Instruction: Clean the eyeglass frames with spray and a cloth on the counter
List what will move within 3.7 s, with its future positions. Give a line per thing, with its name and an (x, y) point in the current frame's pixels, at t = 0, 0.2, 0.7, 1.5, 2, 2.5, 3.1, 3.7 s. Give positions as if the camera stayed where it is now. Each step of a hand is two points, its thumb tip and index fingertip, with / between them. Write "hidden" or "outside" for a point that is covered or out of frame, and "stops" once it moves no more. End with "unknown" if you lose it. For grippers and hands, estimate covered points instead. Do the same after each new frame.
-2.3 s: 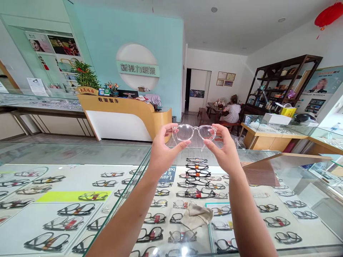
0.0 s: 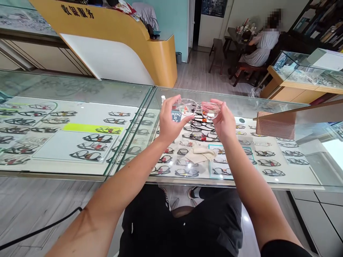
clear-framed eyeglasses: (198, 108) (198, 108) (198, 113) (197, 107) (192, 104) (190, 103) (211, 93) (207, 100)
left hand: (196, 119)/(181, 97) (196, 118)/(181, 96) (198, 124)/(193, 103) (197, 123)/(183, 93) (196, 115)/(195, 118) (192, 113)/(190, 114) (204, 90)/(204, 91) (207, 99)/(205, 98)
right hand: (224, 101)/(207, 100) (224, 100)/(207, 100) (203, 116)/(202, 119) (204, 114)/(201, 116) (197, 119)/(194, 115) (193, 122)/(190, 119) (238, 106)/(243, 116) (235, 107)/(239, 116)

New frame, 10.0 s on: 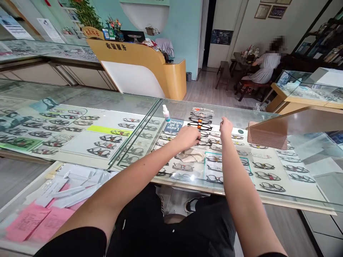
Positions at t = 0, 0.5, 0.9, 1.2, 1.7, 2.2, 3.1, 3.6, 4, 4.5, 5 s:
black eyeglasses with red tag: (199, 140) (164, 159) (56, 217) (44, 203) (65, 160) (74, 150) (72, 148) stops
black round eyeglasses: (203, 128) (203, 128) (203, 128) (203, 128) (203, 128) (203, 128) (203, 128) (198, 130) (182, 135) (80, 163) (55, 175)
left hand: (197, 141)/(197, 141) (153, 161)/(154, 160) (53, 218)/(58, 213) (38, 209)/(43, 202) (61, 163)/(59, 162) (70, 150)/(70, 150) unknown

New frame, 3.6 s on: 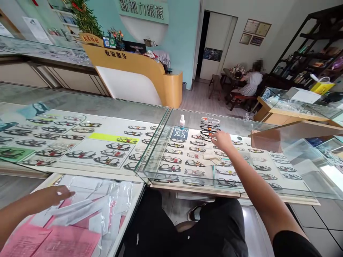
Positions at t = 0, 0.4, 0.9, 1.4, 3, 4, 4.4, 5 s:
black round eyeglasses: (210, 136) (198, 140) (128, 163) (108, 174) hidden (89, 147) stops
right hand: (213, 138)/(211, 138) (201, 141)/(201, 143) (134, 169)/(134, 170) (114, 184)/(117, 186) (155, 170)/(153, 161) (155, 169)/(154, 161) (156, 167)/(157, 160) (215, 134)/(212, 135)

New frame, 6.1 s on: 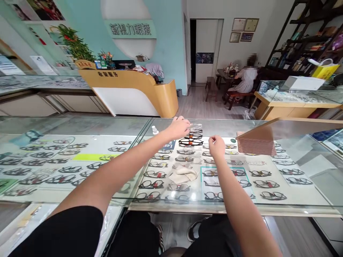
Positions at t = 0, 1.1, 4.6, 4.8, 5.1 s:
clear-framed eyeglasses: (193, 126) (25, 214) (94, 146) stops
left hand: (188, 130)/(190, 132) (42, 230)/(47, 217) (100, 147)/(92, 151) (96, 149)/(89, 149) (88, 160)/(87, 156)
right hand: (211, 139)/(209, 141) (121, 204)/(122, 190) unknown

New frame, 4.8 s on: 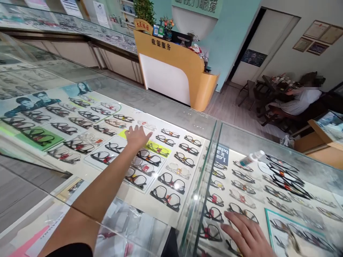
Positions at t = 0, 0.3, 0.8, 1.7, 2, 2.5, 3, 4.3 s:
thin black eyeglasses: (282, 164) (282, 164) (277, 159) (264, 174) (184, 206) (174, 221) (176, 208) (107, 215)
left hand: (150, 132)/(140, 127) (146, 147)/(142, 138) (125, 192)/(120, 175) outside outside outside (174, 224)/(168, 227) (104, 225)/(101, 228)

